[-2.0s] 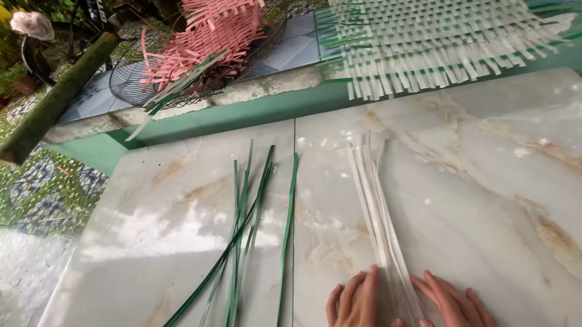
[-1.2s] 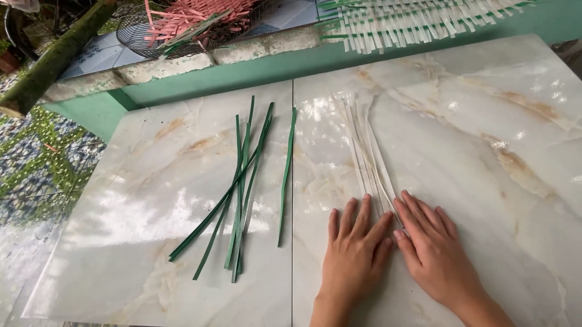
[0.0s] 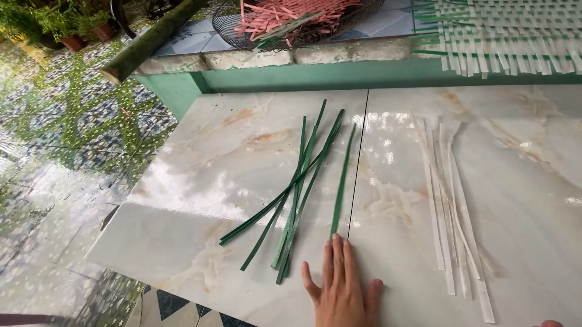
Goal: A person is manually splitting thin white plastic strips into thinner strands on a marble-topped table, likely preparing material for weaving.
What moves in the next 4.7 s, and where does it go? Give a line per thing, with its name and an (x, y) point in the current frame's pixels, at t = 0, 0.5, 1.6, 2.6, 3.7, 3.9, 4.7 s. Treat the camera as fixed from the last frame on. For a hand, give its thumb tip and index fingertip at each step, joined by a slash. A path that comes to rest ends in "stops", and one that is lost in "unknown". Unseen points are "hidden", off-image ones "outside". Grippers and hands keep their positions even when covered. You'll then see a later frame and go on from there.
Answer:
green plastic strip: (343, 184) (316, 186) stops
bunch of white plastic strips: (450, 207) (450, 207) (452, 163) (441, 167) (439, 164) (423, 161) (452, 144)
left hand: (379, 279)/(345, 242) (386, 246)/(350, 219) (440, 157)/(432, 152) (436, 162)/(429, 157) (430, 160)/(426, 163) (416, 141)/(418, 152) (458, 136)/(461, 134)

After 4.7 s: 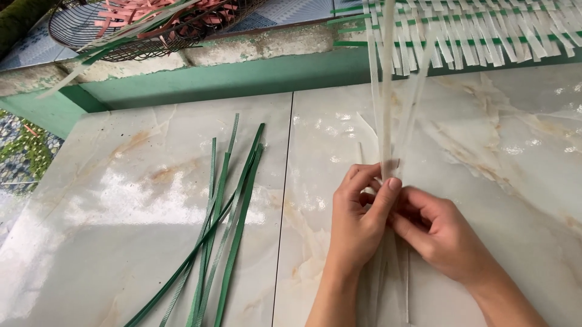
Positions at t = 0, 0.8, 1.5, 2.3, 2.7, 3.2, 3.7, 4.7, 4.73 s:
bunch of white plastic strips: (389, 182) (394, 186) (397, 186) (394, 183) (396, 183) (399, 182) (403, 183) (391, 181) (391, 181)
left hand: (393, 180)/(398, 170) (390, 179)/(388, 180) (388, 186)/(396, 179) (386, 183)/(396, 190) (385, 183)/(395, 194) (387, 182)/(396, 188) (396, 184)/(405, 190) (393, 181)/(392, 183) (392, 181)/(391, 185)
right hand: (388, 216)/(389, 226) (396, 202)/(408, 219) (401, 194)/(395, 194) (400, 195)/(393, 194) (400, 193)/(394, 196) (404, 186)/(400, 201) (408, 183)/(408, 203) (401, 190)/(396, 191) (399, 190)/(398, 197)

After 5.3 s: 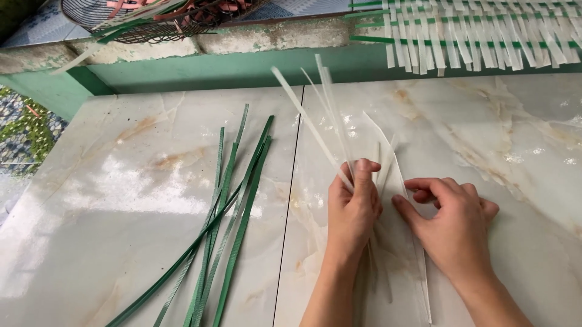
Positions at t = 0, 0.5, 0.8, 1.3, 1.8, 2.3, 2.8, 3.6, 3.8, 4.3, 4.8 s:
bunch of white plastic strips: (358, 186) (374, 185) (376, 188) (371, 189) (365, 174) (363, 175) (366, 176) (363, 184) (354, 187) (390, 188) (396, 190)
left hand: (361, 162)/(376, 173) (396, 173)/(392, 171) (394, 175)/(391, 169) (389, 176)/(392, 175) (377, 171)/(390, 167) (374, 170)/(389, 164) (376, 170)/(394, 164) (370, 167)/(387, 187) (355, 162)/(378, 175) (401, 180)/(409, 199) (421, 187)/(418, 192)
right hand: (399, 202)/(407, 192) (412, 197)/(401, 177) (405, 198)/(394, 182) (410, 190)/(405, 184) (393, 207)/(388, 171) (382, 226)/(390, 170) (391, 219)/(396, 162) (399, 207)/(413, 151) (407, 196)/(424, 155) (432, 181)/(429, 181) (419, 185)/(419, 190)

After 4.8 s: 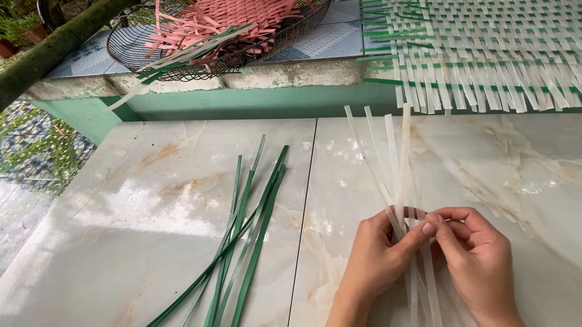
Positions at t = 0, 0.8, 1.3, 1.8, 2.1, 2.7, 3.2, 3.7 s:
bunch of white plastic strips: (408, 223) (397, 224) (400, 225) (411, 220) (421, 223) (445, 228) (428, 234) (423, 234)
left hand: (433, 223)/(430, 226) (409, 209)/(404, 229) (413, 215)/(415, 206) (414, 217)/(430, 212) (416, 217)/(411, 243) (358, 198)/(389, 197) (383, 198)/(384, 193) (380, 199)/(392, 199)
right hand: (431, 219)/(431, 224) (418, 240)/(404, 224) (414, 249)/(397, 233) (412, 243)/(403, 223) (417, 238)/(410, 237) (433, 230)/(419, 225) (402, 240)/(444, 256) (415, 237)/(427, 247)

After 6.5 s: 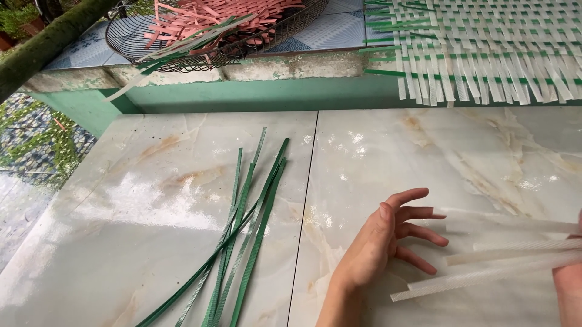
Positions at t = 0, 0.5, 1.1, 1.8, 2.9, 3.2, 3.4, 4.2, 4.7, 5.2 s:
bunch of white plastic strips: hidden hidden (538, 230) (527, 235) (504, 242) (473, 237) (478, 218) outside outside outside
left hand: (386, 204)/(429, 192) (373, 198)/(432, 192) (362, 196)/(413, 178) (352, 186)/(414, 183) (414, 206)/(430, 219) (395, 220)/(402, 223) unknown

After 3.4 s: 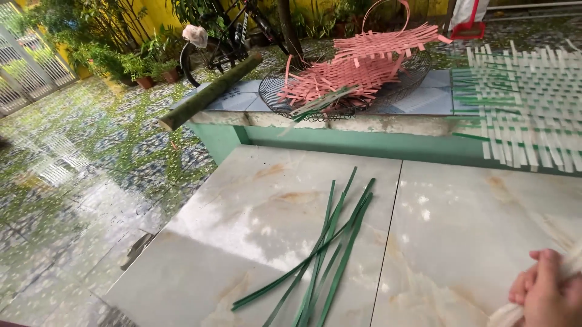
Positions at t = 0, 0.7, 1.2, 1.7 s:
bunch of white plastic strips: (568, 268) outside outside outside
right hand: (550, 252)/(531, 260) outside outside outside

